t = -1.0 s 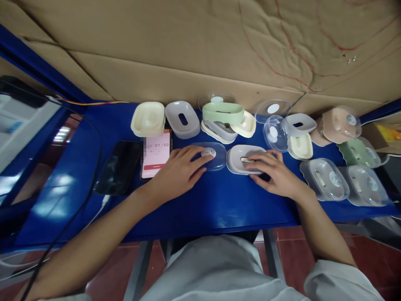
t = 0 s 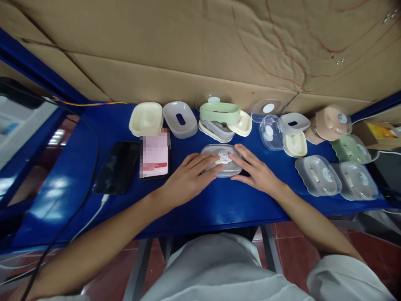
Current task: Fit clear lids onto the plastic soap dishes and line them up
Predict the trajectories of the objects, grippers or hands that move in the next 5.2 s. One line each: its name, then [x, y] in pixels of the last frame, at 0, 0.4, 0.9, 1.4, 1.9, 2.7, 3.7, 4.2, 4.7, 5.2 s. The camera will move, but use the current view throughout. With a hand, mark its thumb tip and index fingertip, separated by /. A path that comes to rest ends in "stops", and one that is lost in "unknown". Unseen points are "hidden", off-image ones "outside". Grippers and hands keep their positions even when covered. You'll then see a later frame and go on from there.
grey slotted soap dish: [222, 161] [221, 162] [327, 147] [329, 162] [324, 159] [322, 162] stops
clear lid with sticker: [222, 158] [221, 159] [331, 143] [332, 159] [329, 159] [324, 160] stops
grey slotted soap dish: [217, 130] [217, 130] [217, 130] [217, 130] [217, 130] [215, 132] [218, 179] [210, 153] [219, 151] [219, 152]
cream drip tray: [209, 135] [209, 135] [209, 135] [209, 135] [209, 135] [209, 135] [216, 146] [219, 168] [221, 155] [218, 154]
left hand: [214, 175]/[223, 168] [211, 175]/[223, 170] [213, 181]/[222, 178] [214, 181]/[219, 180] [213, 181]/[217, 179] [206, 167]/[212, 159] [215, 197]/[216, 185] [209, 169]/[213, 158] [210, 171]/[218, 162] [209, 169]/[216, 163]
right hand: [234, 178]/[231, 155] [233, 178]/[228, 155] [318, 167]/[345, 147] [320, 171]/[344, 164] [312, 154]/[313, 144] [227, 143]/[225, 134] [227, 162]/[221, 153] [234, 164]/[230, 163] [236, 164]/[225, 149] [235, 164]/[225, 153]

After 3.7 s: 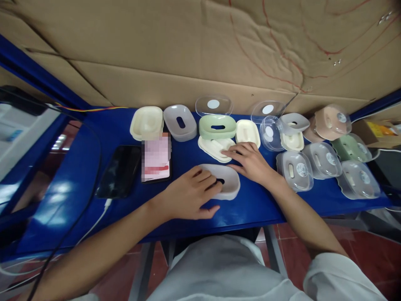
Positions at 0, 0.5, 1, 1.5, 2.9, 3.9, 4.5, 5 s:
grey slotted soap dish: [219, 181] [211, 156] [220, 153] [219, 154] [218, 160] [218, 159] [214, 158] [215, 157]
cream drip tray: [216, 148] [220, 170] [221, 157] [219, 156] [218, 160] hidden hidden hidden
clear lid with sticker: [272, 133] [272, 133] [272, 133] [272, 133] [254, 127] [217, 155] stops
left hand: [217, 199]/[218, 187] [211, 171]/[214, 160] [212, 173]/[220, 164] [210, 171]/[217, 165] [209, 172]/[211, 173] [210, 170]/[214, 159] [208, 167]/[212, 160] [209, 167]/[211, 157]
right hand: [228, 164]/[222, 154] [235, 165]/[231, 165] [237, 165]/[226, 151] [235, 166]/[226, 155] [262, 136]/[260, 126] [223, 177]/[215, 151] [222, 173]/[216, 152] [222, 172]/[215, 152]

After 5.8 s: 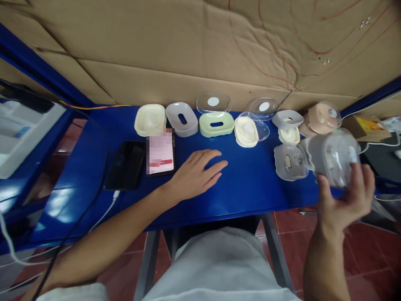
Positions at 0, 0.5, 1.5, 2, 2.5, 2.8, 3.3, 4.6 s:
grey slotted soap dish: [337, 161] [302, 173] [295, 167] stops
clear lid with sticker: [341, 156] [304, 170] [299, 165] stops
green slotted soap dish: [217, 124] [217, 124] [216, 140] [211, 149] [205, 133] [210, 137] [209, 135] [213, 148]
cream drip tray: [246, 131] [246, 131] [246, 131] [243, 127] [218, 149] [221, 151] [218, 149] [212, 150]
clear lid with sticker: [254, 127] [254, 127] [254, 127] [254, 127] [254, 127] [239, 122] [242, 128] [240, 128]
left hand: [217, 171]/[225, 163] [218, 173]/[224, 168] [205, 159]/[213, 146] [202, 159]/[202, 157] [200, 147]/[198, 143] [202, 150]/[203, 145] [200, 148]/[204, 143] [202, 160]/[205, 159]
right hand: [306, 178]/[349, 164] [296, 187]/[313, 173] [232, 143]/[223, 140] [239, 139]/[237, 131] [229, 154]/[223, 149] [232, 143]/[231, 130] [221, 155]/[226, 123] [237, 140]/[236, 133]

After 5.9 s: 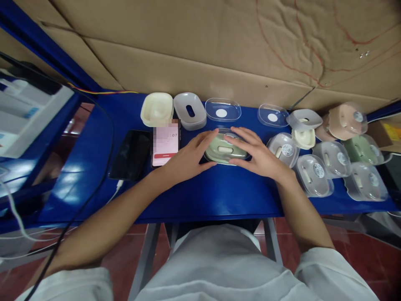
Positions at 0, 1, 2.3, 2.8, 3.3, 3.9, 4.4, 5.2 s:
grey soap dish with clear lid: [283, 150] [283, 150] [283, 150] [283, 150] [283, 150] [283, 150] [283, 150] [288, 182]
green slotted soap dish: [226, 149] [289, 142] [355, 159] stops
clear lid with sticker: [226, 145] [292, 137] [358, 155] stops
grey slotted soap dish: [305, 120] [305, 120] [303, 118] [307, 121] [307, 121] [307, 121] [284, 125] [270, 142]
cream drip tray: [303, 138] [303, 138] [303, 138] [279, 128] [270, 129] [250, 149] [221, 163] [224, 161]
left hand: [217, 163]/[221, 130] [218, 161]/[224, 134] [220, 172]/[230, 163] [221, 173]/[230, 165] [221, 173]/[231, 166] [221, 174]/[237, 163] [223, 185]/[219, 174] [225, 179]/[234, 168]
right hand: [229, 163]/[222, 140] [283, 158]/[299, 127] [294, 124]/[301, 117] [265, 136]/[261, 129] [272, 125]/[271, 117] [239, 170]/[232, 169] [267, 132]/[273, 121] [269, 185]/[284, 167]

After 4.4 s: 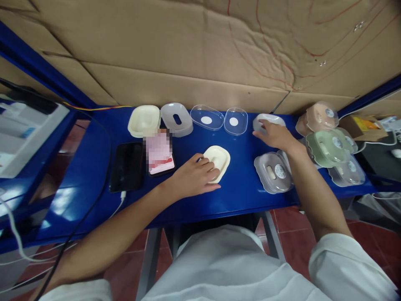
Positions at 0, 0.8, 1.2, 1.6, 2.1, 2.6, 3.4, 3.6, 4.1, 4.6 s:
grey soap dish with clear lid: [273, 172] [275, 174] [289, 130] [280, 124] stops
grey slotted soap dish: [268, 125] [258, 141] [258, 141] [258, 141] [246, 146] [219, 148] stops
cream drip tray: [215, 163] [217, 160] [216, 161] [214, 154] [219, 154] [217, 150] [213, 148] [214, 149] [215, 150] hidden
clear lid with sticker: [236, 120] [236, 120] [236, 120] [236, 120] [236, 120] [236, 120] [236, 120] [236, 120] [235, 120] [217, 141]
left hand: [219, 184]/[214, 174] [220, 179]/[228, 167] [218, 177]/[225, 171] [207, 168]/[217, 166] [209, 168]/[223, 164] [210, 162]/[211, 153] [207, 161]/[206, 152] [207, 162]/[206, 155] [208, 161]/[207, 155] [212, 161]/[209, 137]
right hand: [255, 132]/[259, 122] [262, 180]/[272, 162] [275, 141]/[285, 121] [269, 122]/[275, 115] [246, 152]/[239, 145] [228, 162]/[219, 154] [227, 160]/[217, 152] [228, 162]/[219, 157] [239, 133]/[238, 133] [235, 145]/[235, 131]

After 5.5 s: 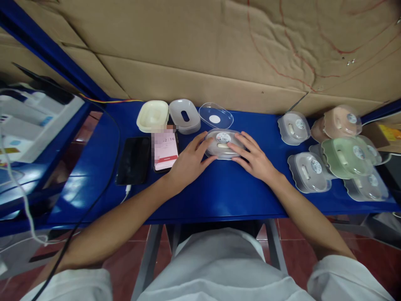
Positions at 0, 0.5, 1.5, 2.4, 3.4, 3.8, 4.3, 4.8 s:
grey slotted soap dish: [224, 145] [224, 146] [257, 124] stops
clear lid with sticker: [224, 142] [224, 142] [258, 120] stops
grey slotted soap dish: [184, 115] [184, 115] [184, 115] [224, 145] [215, 146] [224, 153] [222, 157] [222, 152]
cream drip tray: [153, 116] [153, 116] [153, 114] [199, 126] [214, 147] [223, 154] hidden hidden
clear lid with sticker: [216, 115] [216, 115] hidden [262, 156] [256, 155] [254, 145] [223, 153] [222, 149]
left hand: [216, 157]/[214, 140] [216, 156]/[214, 141] [168, 125]/[166, 115] [193, 137]/[194, 136] [205, 157]/[207, 155] [210, 163]/[214, 162] [213, 165]/[223, 153] [213, 162]/[216, 150]

